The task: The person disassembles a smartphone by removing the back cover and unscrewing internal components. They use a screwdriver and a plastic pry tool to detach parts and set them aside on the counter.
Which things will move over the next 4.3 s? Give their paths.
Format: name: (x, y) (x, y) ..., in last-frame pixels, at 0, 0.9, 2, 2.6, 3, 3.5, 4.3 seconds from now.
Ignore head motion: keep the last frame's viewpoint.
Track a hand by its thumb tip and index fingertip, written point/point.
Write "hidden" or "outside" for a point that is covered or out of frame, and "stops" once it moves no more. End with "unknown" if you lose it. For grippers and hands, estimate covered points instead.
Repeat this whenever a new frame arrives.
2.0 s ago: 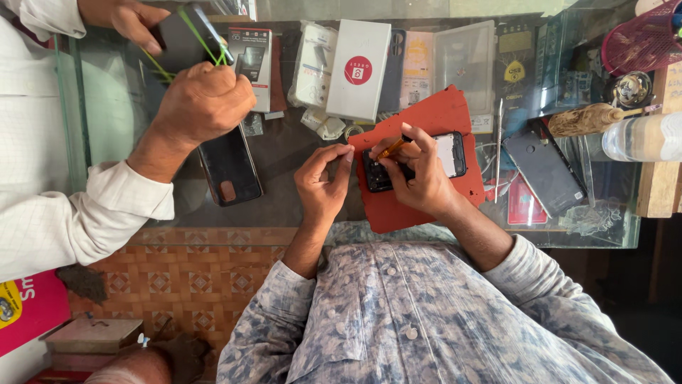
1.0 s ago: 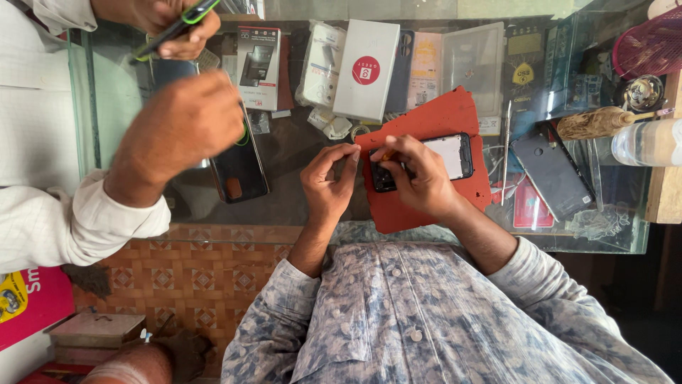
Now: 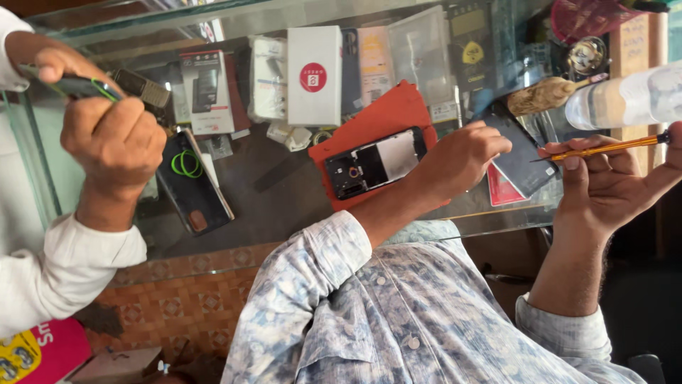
orange precision screwdriver: (605, 148) (400, 146) (337, 160) (322, 161) (326, 160) (326, 161) (357, 145)
left hand: (492, 155)/(505, 149) (352, 192)/(315, 158) (358, 203)/(310, 154) (353, 202)/(302, 151) (357, 204)/(305, 154) (363, 207)/(313, 159) (364, 214)/(314, 157)
right hand: (572, 161)/(668, 139) (386, 160)/(419, 135) (334, 166)/(348, 151) (339, 164)/(321, 158) (336, 169)/(330, 144) (360, 168)/(336, 166) (362, 159)/(363, 123)

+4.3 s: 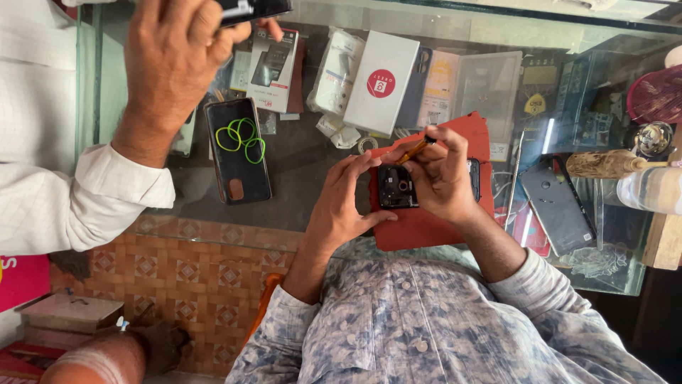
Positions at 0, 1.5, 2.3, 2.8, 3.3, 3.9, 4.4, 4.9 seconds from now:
orange precision screwdriver: (412, 150) (379, 184) (390, 175) (387, 179) (397, 176) (429, 160) (395, 187) (393, 187)
left hand: (396, 219)/(368, 151) (373, 184)/(373, 175) (373, 180)/(374, 173) (371, 181)/(374, 173) (372, 179)/(372, 173) (379, 186)/(374, 182) (369, 182)/(365, 177) (366, 180)/(364, 174)
right hand: (410, 165)/(429, 131) (386, 192)/(387, 185) (381, 180)/(394, 161) (380, 194)/(396, 171) (401, 182)/(409, 166) (421, 172)/(454, 142) (390, 197)/(403, 177) (395, 205)/(387, 206)

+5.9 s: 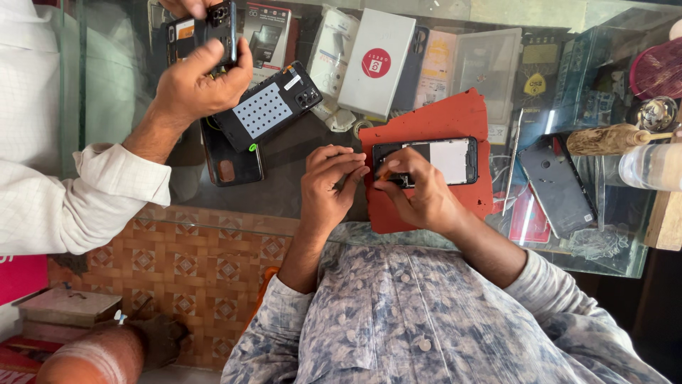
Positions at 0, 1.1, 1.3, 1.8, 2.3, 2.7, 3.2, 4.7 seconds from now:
orange precision screwdriver: (388, 174) (412, 158) (431, 149) (464, 161) (478, 163) (475, 167) (468, 202) (449, 248)
opened phone with white battery: (425, 163) (425, 163) (425, 163) (436, 164) (434, 162) (438, 169) (431, 176) (455, 220)
left hand: (366, 168)/(363, 162) (377, 179)/(378, 167) (383, 180)/(382, 171) (401, 145)/(400, 137) (380, 121)/(380, 112) (414, 157)/(415, 151) (377, 129)/(374, 120) (550, 187)/(542, 182)
right hand: (375, 181)/(387, 158) (403, 171)/(433, 139) (422, 169)/(457, 133) (446, 199)/(457, 144) (466, 174)/(472, 161) (463, 170)/(467, 161) (454, 205)/(468, 195) (462, 239)/(459, 226)

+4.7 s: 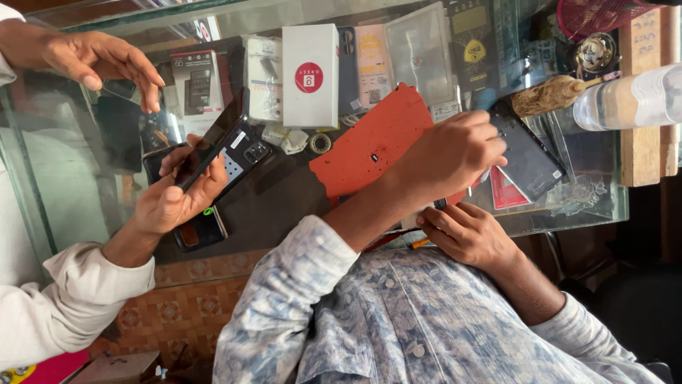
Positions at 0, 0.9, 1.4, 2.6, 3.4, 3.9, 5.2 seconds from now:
orange precision screwdriver: (421, 243) (507, 206) (499, 197) (418, 124) (428, 190) (402, 166) (378, 172)
opened phone with white battery: (410, 220) (509, 148) (506, 143) (504, 160) stops
black phone with orange flex cable: (211, 144) (258, 153) (335, 178) (380, 172) (381, 168) (368, 161) (365, 169)
left hand: (498, 161)/(488, 158) (280, 163)/(240, 121) (276, 154)/(339, 126) (361, 204)/(338, 156) (365, 205)/(334, 159) (350, 194)/(323, 153) (348, 198)/(323, 160)
right hand: (432, 230)/(424, 219) (520, 178)/(521, 187) (517, 185)/(509, 179) (413, 142)/(414, 137) (421, 201)/(443, 163) (408, 179)/(407, 137) (374, 181)/(383, 164)

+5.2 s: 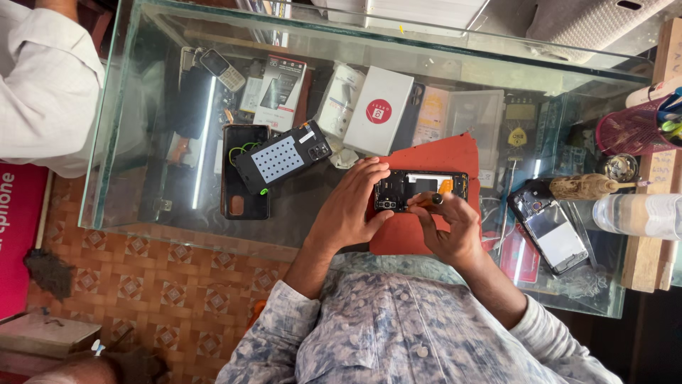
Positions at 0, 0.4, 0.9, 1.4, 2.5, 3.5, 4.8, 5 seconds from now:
orange precision screwdriver: (428, 199) (426, 204) (419, 206) (420, 203) (418, 194) (432, 186) (426, 192) (424, 195)
left hand: (394, 213)/(386, 173) (393, 214)/(385, 173) (394, 214)/(383, 173) (374, 198)/(368, 164) (392, 209)/(387, 195) (399, 208)/(398, 202) (391, 206)/(379, 174) (392, 206)/(378, 173)
right hand: (419, 207)/(438, 193) (416, 210)/(435, 203) (410, 214)/(423, 204) (399, 210)/(418, 198) (398, 205)/(424, 185) (426, 197)/(448, 175) (416, 204)/(439, 185) (414, 205)/(435, 188)

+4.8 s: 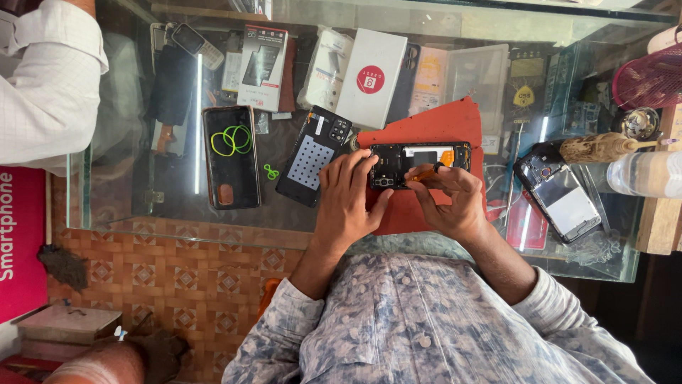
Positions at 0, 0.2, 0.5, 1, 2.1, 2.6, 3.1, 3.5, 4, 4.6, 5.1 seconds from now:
orange precision screwdriver: (425, 174) (422, 178) (416, 181) (418, 180) (423, 141) (410, 147) (412, 142) (415, 143) (418, 138) (400, 139) hidden
left hand: (389, 190)/(373, 158) (390, 190)/(373, 157) (389, 189)/(372, 156) (388, 189)/(371, 156) (386, 197)/(393, 180) (365, 183)/(366, 154) (364, 181)/(364, 154) (366, 182)/(365, 154) (368, 179)/(366, 153) (370, 174)/(362, 148) (368, 174)/(355, 146)
right hand: (416, 187)/(438, 165) (413, 187)/(433, 170) (397, 191)/(412, 176) (408, 188)/(417, 170) (415, 152)/(441, 129) (406, 155)/(413, 139) (401, 153)/(420, 129) (410, 156)/(422, 133) (404, 150)/(429, 122) (394, 153)/(417, 124) (383, 161)/(386, 148)

